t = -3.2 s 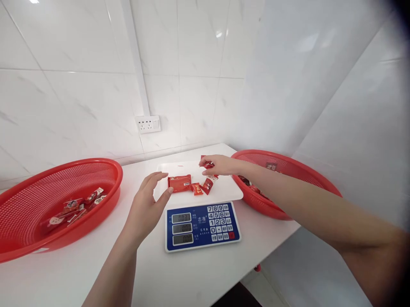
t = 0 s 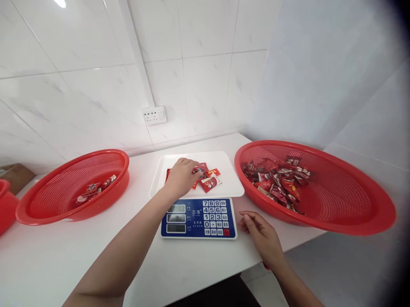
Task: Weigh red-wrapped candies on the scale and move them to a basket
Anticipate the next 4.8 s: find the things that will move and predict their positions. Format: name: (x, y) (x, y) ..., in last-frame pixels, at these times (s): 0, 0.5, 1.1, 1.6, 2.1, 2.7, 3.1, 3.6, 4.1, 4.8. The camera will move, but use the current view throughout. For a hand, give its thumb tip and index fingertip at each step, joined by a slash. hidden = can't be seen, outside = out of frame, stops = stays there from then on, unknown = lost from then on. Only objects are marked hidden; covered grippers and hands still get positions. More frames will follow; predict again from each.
large red snack packet: (168, 175) (168, 175) (168, 175) (168, 175) (168, 175) (168, 175) (168, 175) (168, 175) (180, 175) (182, 176)
dark red candy packet: (201, 171) (202, 170) (153, 185) (144, 206) (165, 224) (193, 245) (213, 218) hidden hidden hidden
red plastic basket: (76, 186) (76, 186) (76, 186) (76, 186) (76, 186) (76, 186) (76, 186) (76, 186) (76, 186) (64, 198)
left hand: (200, 172)/(200, 168) (205, 174)/(205, 167) (158, 187)/(152, 175) (146, 201)/(146, 196) (168, 232)/(165, 208) (189, 248)/(189, 243) (185, 235)/(184, 241) (173, 217)/(173, 210) (183, 194)/(179, 178) (124, 197)/(115, 187)
right hand: (244, 215)/(239, 214) (245, 217)/(240, 216) (242, 217)/(239, 216) (239, 217)/(237, 216) (235, 232)/(229, 224) (197, 243)/(204, 252) (217, 216)/(222, 220) (238, 191)/(235, 179) (213, 181)/(204, 176) (252, 210)/(251, 206)

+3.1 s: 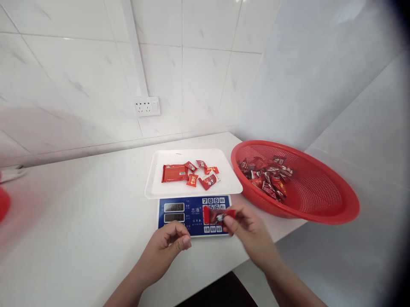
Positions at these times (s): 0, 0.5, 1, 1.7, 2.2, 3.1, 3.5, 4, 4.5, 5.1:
large red snack packet: (174, 173) (174, 173) (180, 172) (181, 173) (181, 173) (183, 176) stops
red plastic basket: (50, 185) (50, 185) (50, 185) (32, 199) (81, 184) stops
left hand: (189, 235)/(186, 242) (175, 218)/(173, 210) (185, 192)/(178, 175) (114, 196)/(102, 186) (168, 180)/(165, 169) (179, 166)/(188, 158) (181, 174)/(186, 161) (185, 170)/(179, 170) (144, 198)/(138, 209) (187, 178)/(180, 166)
right hand: (224, 214)/(227, 218) (242, 188)/(238, 176) (215, 178)/(205, 173) (251, 206)/(248, 203) (251, 207)/(248, 204) (251, 208)/(249, 205) (250, 208)/(247, 204) (249, 208)/(246, 204) (245, 208)/(242, 204) (238, 210)/(233, 206)

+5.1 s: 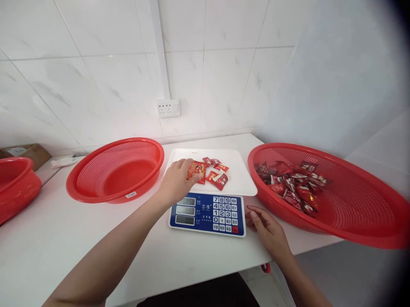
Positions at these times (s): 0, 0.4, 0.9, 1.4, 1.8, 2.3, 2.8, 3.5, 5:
large red snack packet: (197, 172) (200, 169) (168, 172) (139, 175) stops
red candy packet with white label: (218, 179) (218, 179) (218, 180) (167, 143) (143, 170) (143, 170) (143, 170) (143, 170) hidden
small dark red candies: (211, 161) (211, 161) (211, 161) (211, 161) (206, 161) (159, 176) (115, 190) stops
left hand: (200, 174)/(194, 163) (200, 178)/(201, 159) (147, 169)/(144, 161) (148, 189)/(151, 184) (151, 189)/(152, 184) stops
right hand: (250, 212)/(246, 208) (244, 194)/(237, 188) (224, 180)/(214, 175) (171, 136)/(176, 129) (208, 165)/(204, 163) (174, 146)/(172, 134) (209, 179)/(207, 174) (213, 179)/(207, 173) (292, 197)/(288, 176)

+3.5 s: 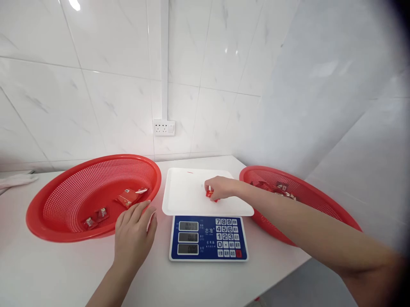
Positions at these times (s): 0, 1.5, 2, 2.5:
right hand: (216, 200)/(208, 194) (281, 215)/(273, 196) (284, 185)/(287, 190) (246, 165)/(249, 169)

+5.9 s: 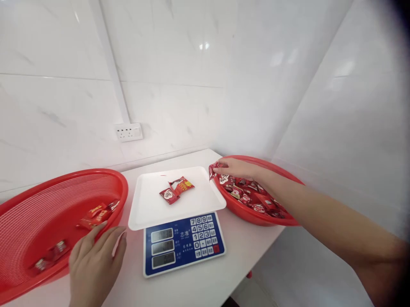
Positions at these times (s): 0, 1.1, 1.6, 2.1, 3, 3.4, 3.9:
bunch of red and white candy packets: (218, 173) (185, 203) stops
small pinkish-red candy packet: hidden hidden hidden (247, 171) (173, 192) stops
left hand: (122, 238)/(124, 229) (122, 238)/(123, 231) (122, 237)/(124, 230) (121, 240)/(123, 230) (122, 238)/(124, 231) (122, 238)/(124, 231) (94, 236)/(95, 231)
right hand: (211, 170)/(212, 172) (228, 182)/(229, 183) unknown

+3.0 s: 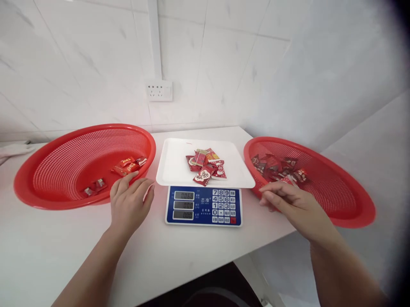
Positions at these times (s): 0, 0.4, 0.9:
left hand: (151, 187)/(152, 183) (151, 188)/(152, 183) (127, 180)/(128, 176)
right hand: (262, 191)/(259, 193) (263, 197)/(260, 203) (249, 201)/(249, 208)

